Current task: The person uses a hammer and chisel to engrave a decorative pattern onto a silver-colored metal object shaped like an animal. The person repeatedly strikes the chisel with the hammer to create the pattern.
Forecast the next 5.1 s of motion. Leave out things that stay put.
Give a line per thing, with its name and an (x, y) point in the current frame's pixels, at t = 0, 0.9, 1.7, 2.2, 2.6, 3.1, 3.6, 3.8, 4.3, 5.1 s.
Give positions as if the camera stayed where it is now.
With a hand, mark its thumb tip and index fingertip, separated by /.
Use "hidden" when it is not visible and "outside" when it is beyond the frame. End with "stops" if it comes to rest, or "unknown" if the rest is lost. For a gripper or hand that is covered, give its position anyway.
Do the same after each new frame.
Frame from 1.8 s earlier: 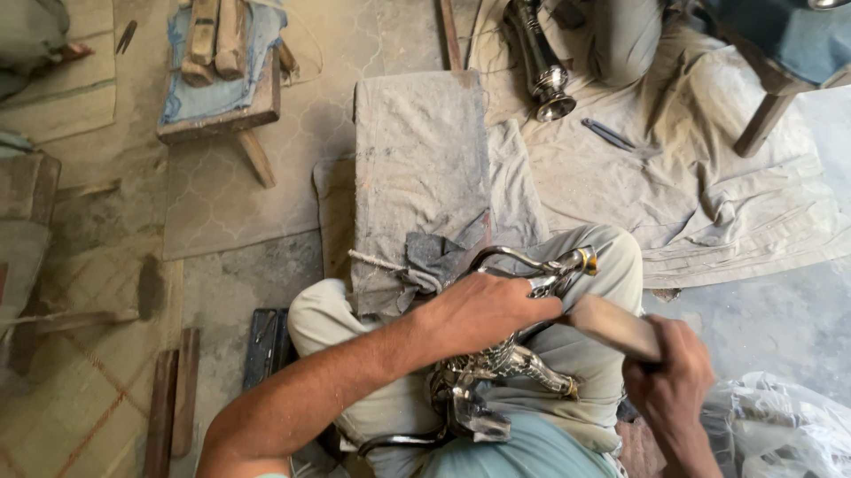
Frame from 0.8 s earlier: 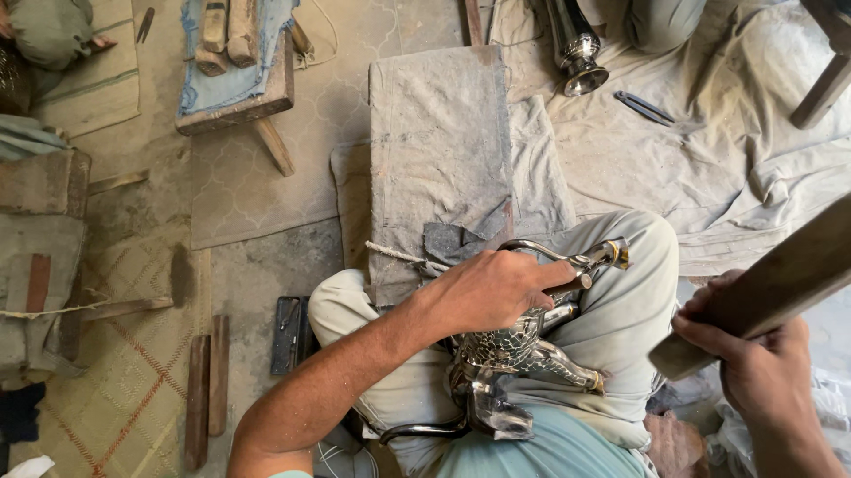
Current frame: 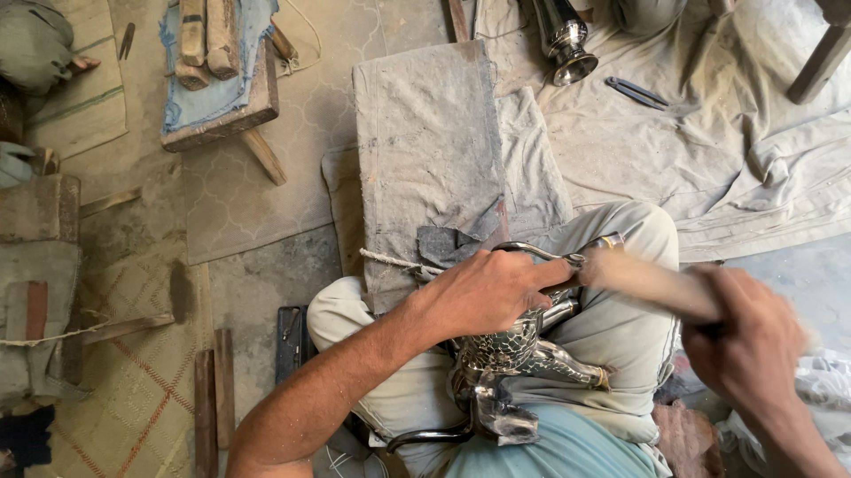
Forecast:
wooden mallet bar: (658, 288) (732, 282) (663, 276) (697, 241) (670, 242) (689, 233) (722, 224) (699, 230) (684, 236) (680, 228)
small metal chisel: (569, 280) (573, 284) (542, 265) (545, 257) stops
left hand: (550, 306)/(572, 270) (545, 306)/(569, 276) (538, 290)/(536, 264) (544, 286)/(540, 254) (546, 284)/(546, 249) (543, 282)/(543, 247) stops
right hand: (690, 313)/(696, 277) (670, 322)/(687, 291) (711, 312)/(711, 266) (727, 282)/(731, 232) (709, 293)/(701, 241) (705, 288)/(694, 241) (686, 294)/(709, 244) (688, 290)/(701, 238) (692, 289)/(703, 245) (715, 286)/(705, 239)

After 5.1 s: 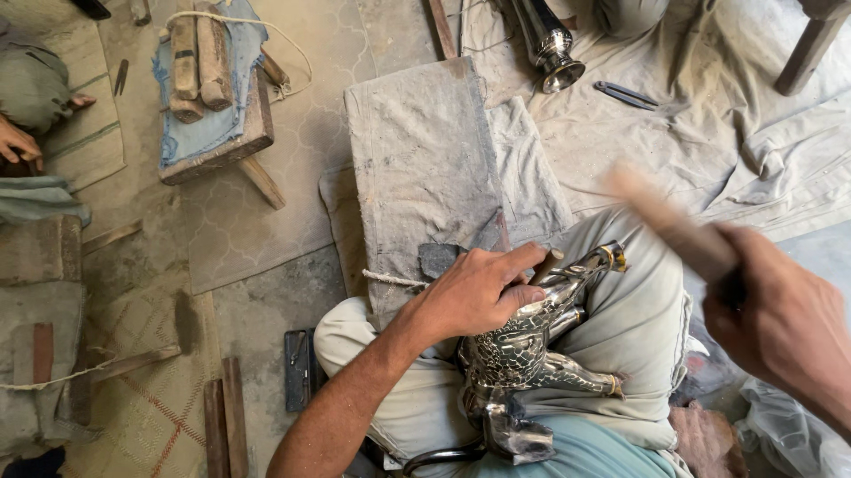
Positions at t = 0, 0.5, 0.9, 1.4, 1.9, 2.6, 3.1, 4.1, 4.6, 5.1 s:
wooden mallet bar: (681, 231) (653, 252) (664, 211) (615, 229) (633, 220) (661, 212) (639, 264) (600, 227) (669, 232) (649, 224)
small metal chisel: (547, 266) (527, 258) (528, 254) (525, 257) (525, 253) (535, 261) (508, 260) (405, 328) (509, 255) (518, 259)
silver engraved animal figure: (511, 351) (513, 345) (512, 347) (511, 344) (514, 342) (516, 347) (514, 345) (478, 364) (485, 360) (485, 360)
left hand: (542, 295)/(541, 259) (535, 284)/(519, 268) (536, 283)/(521, 258) (533, 283)/(522, 256) (530, 282)/(522, 260) (539, 288)/(527, 264) (512, 281)/(503, 269) (433, 338)/(414, 318) (516, 286)/(508, 241) (516, 291)/(515, 249)
right hand: (721, 287)/(706, 240) (743, 281)/(708, 227) (724, 241)/(716, 186) (686, 252)/(676, 194) (697, 263)/(668, 204) (708, 253)/(699, 194) (703, 285)/(678, 236) (577, 257)/(598, 230) (673, 297)/(689, 238) (681, 283)/(670, 227)

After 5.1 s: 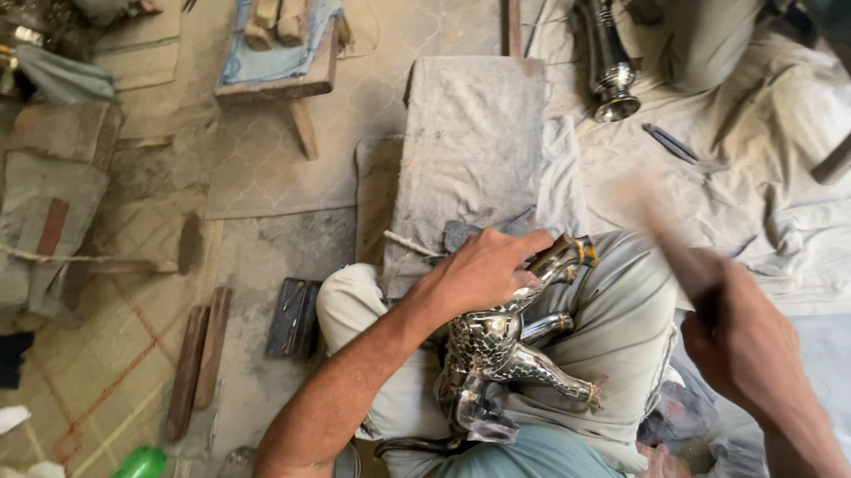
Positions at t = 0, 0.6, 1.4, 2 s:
wooden mallet bar: (678, 252) (646, 258) (690, 252) (646, 275)
right hand: (694, 315)/(698, 259) (670, 316)/(687, 266) (670, 311)/(690, 271) (671, 339)/(694, 281)

